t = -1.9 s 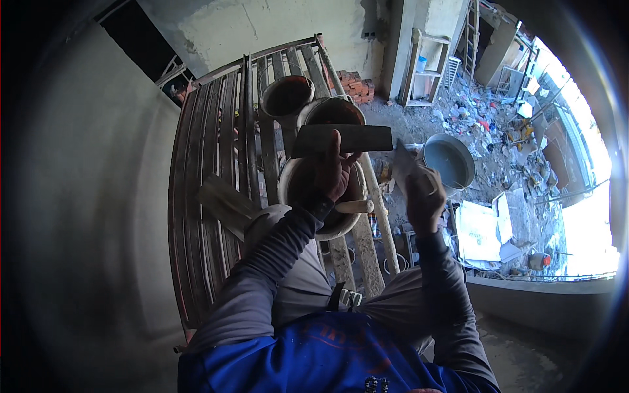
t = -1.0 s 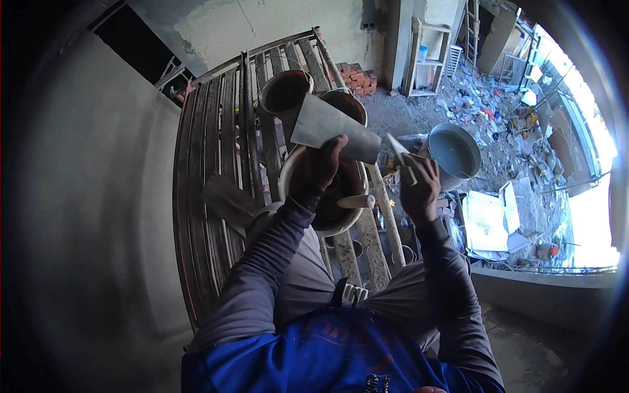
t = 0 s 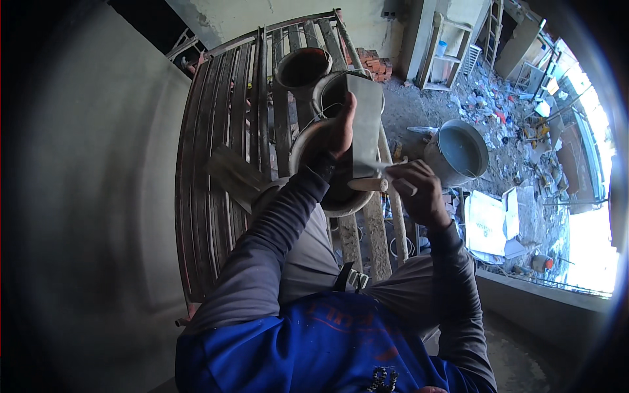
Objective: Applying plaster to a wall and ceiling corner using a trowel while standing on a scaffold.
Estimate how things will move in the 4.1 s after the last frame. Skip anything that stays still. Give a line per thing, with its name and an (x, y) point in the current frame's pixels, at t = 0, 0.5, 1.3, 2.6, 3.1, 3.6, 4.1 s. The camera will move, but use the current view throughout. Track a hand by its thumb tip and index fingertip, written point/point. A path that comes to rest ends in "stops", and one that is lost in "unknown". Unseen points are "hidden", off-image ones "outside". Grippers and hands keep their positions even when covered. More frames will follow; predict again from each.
steel finishing trowel: (365, 126) (388, 144) (381, 141) (352, 112) (343, 109) (314, 103) (310, 99)
worn plaster-stained trowel: (387, 173) (420, 148) (399, 161) (411, 149) (411, 188) (363, 225) (364, 231)
left hand: (352, 95)/(364, 96) (385, 121)/(387, 119) (380, 126)/(387, 114) (345, 101)/(352, 100) (342, 98)/(343, 101) (311, 91)/(315, 90) (296, 92)/(290, 95)
right hand: (398, 181)/(394, 171) (415, 163)/(412, 154) (402, 172)/(397, 162) (418, 170)/(417, 163) (431, 171)/(435, 165) (392, 206)/(394, 206) (388, 215)/(401, 209)

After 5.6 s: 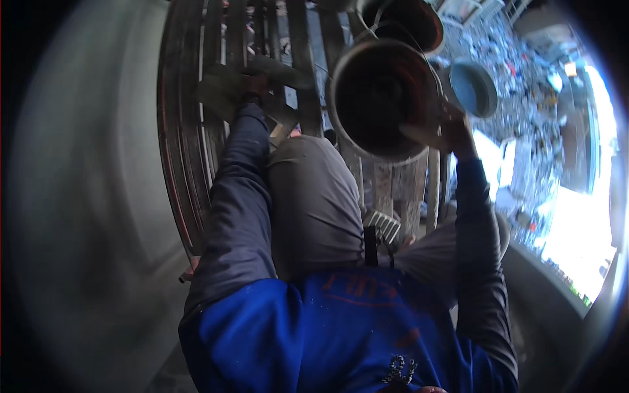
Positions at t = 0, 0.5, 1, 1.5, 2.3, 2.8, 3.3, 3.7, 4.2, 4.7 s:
steel finishing trowel: (278, 74) (271, 66) (284, 95) (291, 166) (341, 251) (270, 306) (180, 315) (228, 337) (240, 344) (253, 351)
left hand: (293, 82)/(290, 80) (259, 64)/(245, 59) (284, 119)/(262, 108) (300, 183)/(281, 178) (304, 331)/(274, 293) outside/(212, 372) (187, 347)/(192, 311) (237, 348)/(244, 345) unknown
right hand: (446, 132)/(444, 122) (443, 128)/(443, 118) (445, 123)/(440, 116) (481, 130)/(480, 121) (390, 244)/(377, 230) (206, 243)/(227, 194) (137, 249)/(154, 209) (285, 58)/(314, 66) (314, 134)/(320, 118) (370, 46)/(372, 45)

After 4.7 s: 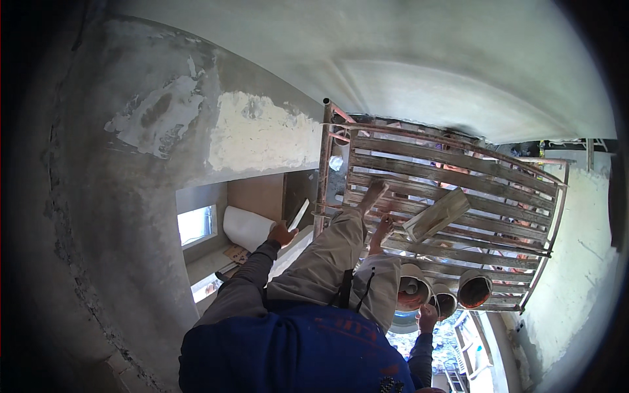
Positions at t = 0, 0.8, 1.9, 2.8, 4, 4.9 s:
steel finishing trowel: (298, 216) (296, 184) (275, 185) (299, 217) (146, 169) (106, 137)
small dark bucket with wire handle: (474, 289) (474, 289) (474, 289) (477, 278) (409, 158) (399, 148)
left hand: (298, 230)/(285, 222) (292, 196)/(281, 191) (276, 195)/(266, 189) (298, 232)/(286, 228) (161, 165)/(152, 168) (112, 139)/(94, 138)
right hand: (423, 305)/(425, 304) (430, 261)/(432, 261) (448, 297)/(450, 297) (477, 284)/(477, 290) (420, 165)/(425, 168) (399, 129)/(403, 127)

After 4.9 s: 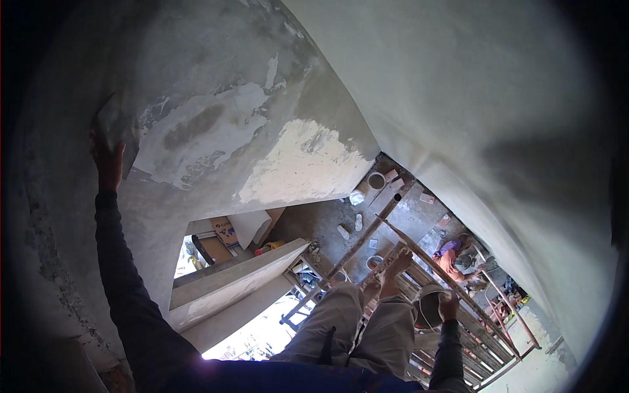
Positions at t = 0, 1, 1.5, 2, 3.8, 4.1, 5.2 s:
steel finishing trowel: (116, 133) (393, 179) (443, 172) (581, 160) (493, 277) (433, 321) (430, 308)
left hand: (123, 139)/(98, 129) (384, 195)/(386, 179) (438, 183)/(429, 184) (353, 36)/(322, 30) unknown
right hand: (441, 297)/(446, 294) (453, 192)/(433, 181) (461, 185)/(453, 164) (588, 149)/(578, 127) (495, 282)/(503, 270) (443, 317)/(443, 315) (441, 312)/(442, 306)

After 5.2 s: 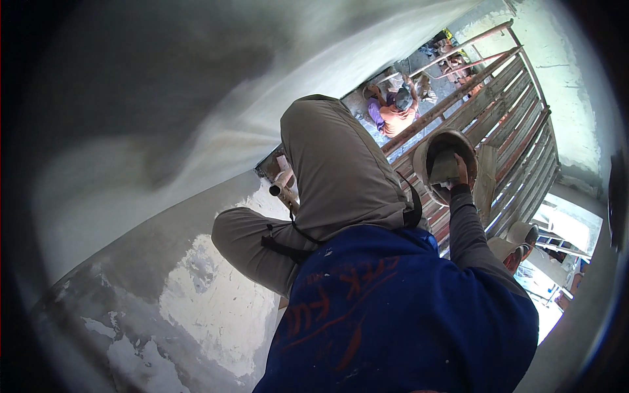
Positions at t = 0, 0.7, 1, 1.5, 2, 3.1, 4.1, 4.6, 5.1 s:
steel finishing trowel: (445, 169) hidden hidden hidden hidden (57, 260) (74, 232) (62, 246) (94, 229)
right hand: (455, 154)/(447, 151) (446, 149)/(445, 140) (403, 132)/(403, 121) (389, 129)/(385, 113) (391, 120)/(379, 98) (65, 261)/(59, 274) (82, 248)/(78, 245) (70, 257)/(67, 256) (96, 242)/(95, 239)

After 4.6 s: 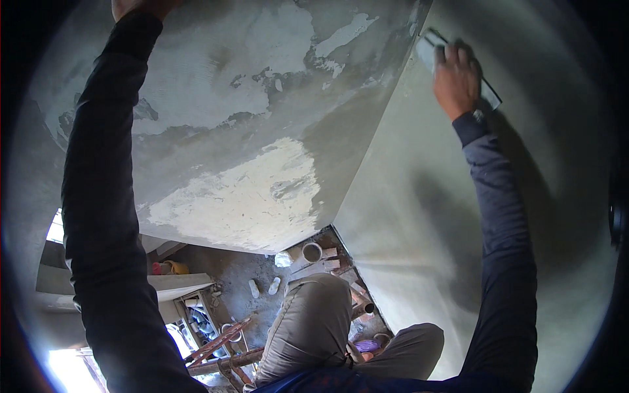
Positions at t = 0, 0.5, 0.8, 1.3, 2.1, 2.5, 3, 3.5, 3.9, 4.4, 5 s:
steel finishing trowel: (458, 71) (431, 112) (468, 51) (451, 72) (461, 75) (446, 78) (437, 88) (438, 94) (402, 96) (471, 57) (495, 96)
right hand: (439, 67)/(439, 61) (415, 103)/(416, 100) (447, 43)/(444, 32) (427, 61)/(428, 56) (437, 67)/(437, 61) (424, 69)/(426, 66) (414, 81)/(415, 78) (415, 87)/(416, 83) (403, 81)/(412, 73) (451, 54)/(451, 44) (477, 88)/(479, 75)

